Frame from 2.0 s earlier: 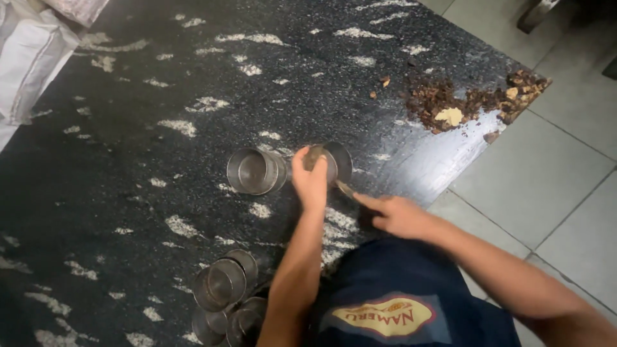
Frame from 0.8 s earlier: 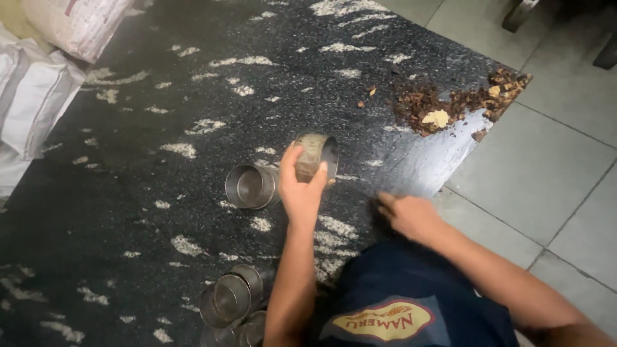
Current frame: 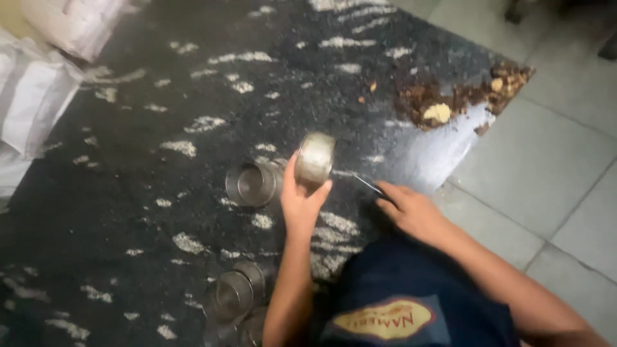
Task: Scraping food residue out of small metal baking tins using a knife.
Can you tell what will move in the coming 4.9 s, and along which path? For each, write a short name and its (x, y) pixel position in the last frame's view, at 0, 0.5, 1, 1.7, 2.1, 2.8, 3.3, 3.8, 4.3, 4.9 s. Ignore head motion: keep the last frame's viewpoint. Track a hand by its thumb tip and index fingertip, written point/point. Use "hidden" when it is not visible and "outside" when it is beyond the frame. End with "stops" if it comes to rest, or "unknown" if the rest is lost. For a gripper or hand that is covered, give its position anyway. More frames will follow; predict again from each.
black-handled knife: (378, 191) (369, 192) (359, 193) (369, 208) (374, 214) (364, 208) (356, 203) (375, 197) (371, 190) (351, 225)
small round metal baking tin: (315, 160) (307, 166) (319, 166) (344, 185) (320, 168) (336, 173) (327, 164) (314, 162) (310, 161) (318, 196)
left hand: (327, 184)/(298, 155) (316, 185)/(287, 159) (311, 187)/(283, 167) (339, 195)/(335, 161) (326, 179)/(307, 147) (340, 192)/(316, 156) (335, 190)/(317, 158) (324, 181)/(293, 159) (312, 185)/(280, 153) (300, 180)/(315, 156)
right hand: (383, 207)/(382, 188) (392, 198)/(393, 174) (367, 193)/(361, 201) (385, 205)/(366, 191) (376, 219)/(378, 226) (390, 192)/(371, 166) (365, 200)/(358, 177) (393, 219)/(372, 194) (385, 202)/(379, 178) (360, 230)/(365, 219)

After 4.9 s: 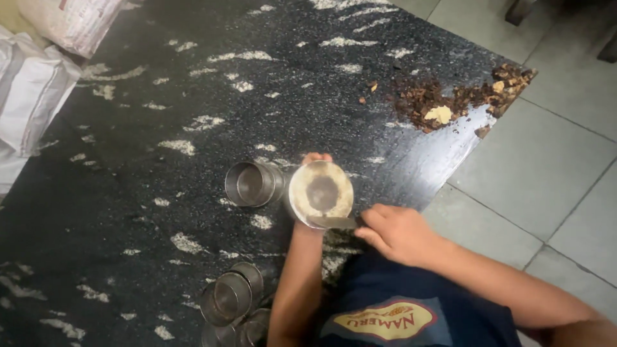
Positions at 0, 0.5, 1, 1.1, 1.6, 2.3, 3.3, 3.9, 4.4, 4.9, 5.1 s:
black-handled knife: (353, 223) (359, 207) (365, 193) (364, 186) (399, 167) (390, 166) (485, 119) (496, 167) (464, 231) (459, 218) (456, 212)
small round metal baking tin: (321, 194) (334, 207) (332, 235) (333, 235) (336, 250) (336, 243) (310, 231) hidden hidden hidden (391, 203)
left hand: (303, 177)/(318, 152) (331, 189)/(343, 184) (337, 182)/(351, 158) (339, 184)/(349, 162) (346, 201)/(352, 171) (355, 193)/(366, 166) (315, 214)/(324, 199) unknown
right hand: (362, 228)/(367, 216) (367, 224)/(379, 217) (367, 202)/(380, 198) (371, 193)/(385, 192) (408, 178)/(412, 185) (395, 182)/(411, 180) (489, 118)/(486, 138) (481, 171)/(481, 177) (472, 245)/(471, 236) (425, 263)/(423, 259) (437, 219)/(443, 206)

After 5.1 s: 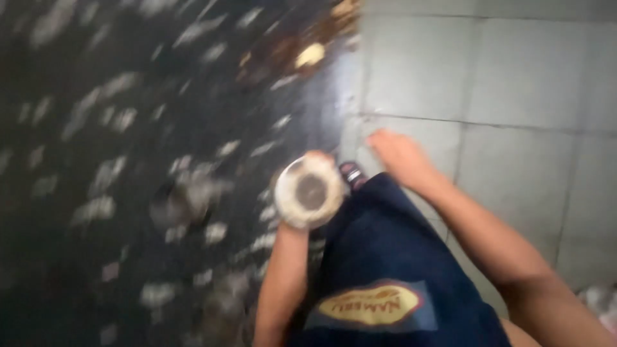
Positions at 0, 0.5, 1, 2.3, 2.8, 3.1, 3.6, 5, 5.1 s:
black-handled knife: (379, 180) (356, 163) (321, 186) (309, 208) (309, 204) (315, 203) (323, 200) (297, 200) (289, 177)
small round metal baking tin: (309, 191) (301, 188) (293, 179) (271, 201) (274, 195) (275, 195) (264, 189) (258, 176) (254, 174)
left hand: (300, 200)/(313, 189) (284, 193)/(279, 179) (293, 196)/(258, 186) (281, 217)/(262, 188) (281, 217)/(263, 192) (274, 207)/(261, 190) (269, 193)/(249, 178) (266, 196)/(244, 177) (265, 194)/(242, 180)
right hand: (357, 190)/(357, 177) (356, 159)/(356, 174) (319, 180)/(316, 191) (303, 215)/(290, 202) (302, 208)/(289, 194) (305, 214)/(282, 194) (325, 202)/(328, 201) (300, 203)/(289, 201) (303, 204)/(288, 188)

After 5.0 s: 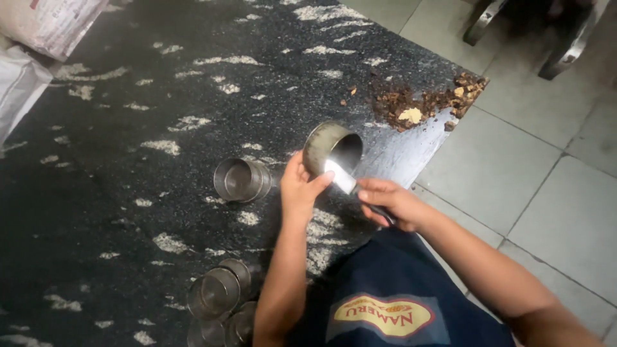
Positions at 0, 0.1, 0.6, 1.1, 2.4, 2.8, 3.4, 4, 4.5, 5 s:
black-handled knife: (355, 190) (356, 165) (356, 168) (384, 169) hidden hidden hidden (372, 192) (379, 190) (380, 201)
small round metal baking tin: (333, 151) (328, 147) (319, 153) (293, 147) (310, 156) hidden hidden (347, 151) (300, 149) (208, 164)
left hand: (333, 174)/(317, 146) (331, 171)/(313, 147) (328, 178)/(301, 151) (280, 168)/(275, 153) (325, 159)/(318, 133) unknown
right hand: (359, 195)/(345, 186) (360, 196)/(350, 174) (375, 199)/(356, 176) (383, 190)/(384, 180) (381, 207)/(377, 208) (380, 201)/(382, 192) (394, 232)/(387, 209) (386, 211)/(376, 187) (384, 205)/(388, 197) (387, 211)/(390, 209)

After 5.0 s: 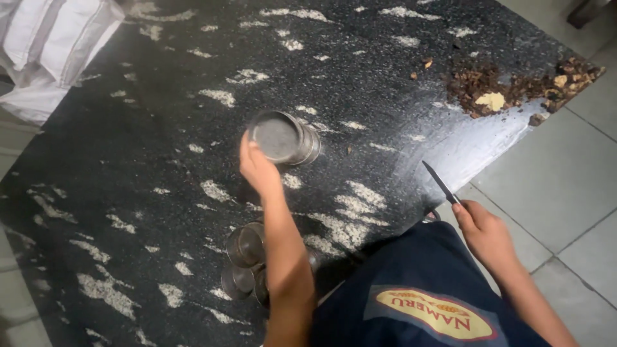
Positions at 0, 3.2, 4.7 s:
black-handled knife: (450, 197) hidden (519, 221)
small round metal baking tin: (276, 137) hidden (342, 159)
left hand: (250, 145)/(250, 134) (415, 177)/(433, 154) (415, 160)/(413, 143)
right hand: (458, 208)/(461, 206) (456, 233)/(453, 218) (549, 236)/(519, 212)

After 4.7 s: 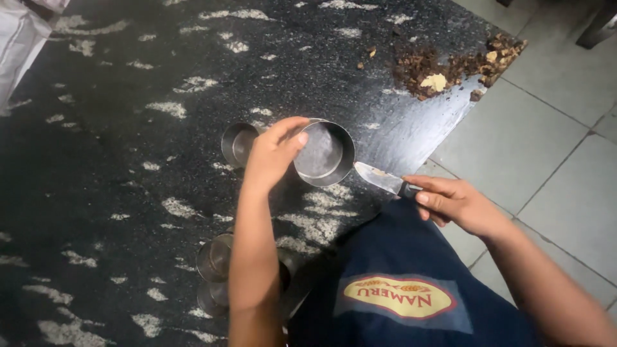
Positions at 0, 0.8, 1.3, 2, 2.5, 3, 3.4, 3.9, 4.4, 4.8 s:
black-handled knife: (401, 188) (403, 188) (384, 192) (395, 176) (396, 172) (394, 174) (402, 172) (403, 172) (384, 190) (362, 185)
small round metal baking tin: (322, 152) (325, 139) (357, 134) (305, 126) (290, 136) (289, 143) (219, 142) (239, 141) (224, 146) (224, 146)
left hand: (308, 140)/(310, 125) (323, 163)/(307, 127) (344, 173)/(321, 133) (299, 148)/(269, 126) (271, 150)/(270, 131) (284, 155)/(267, 138) (201, 156)/(202, 142) (221, 146)/(222, 143) (276, 172)/(283, 166) (304, 182)/(315, 169)
right hand: (419, 197)/(403, 181) (419, 202)/(410, 191) (392, 191)/(377, 201) (402, 194)/(393, 189) (402, 190)/(395, 187) (400, 189)/(393, 187) (407, 186)/(402, 186) (403, 190)/(402, 187) (395, 197)/(378, 190) (367, 198)/(361, 192)

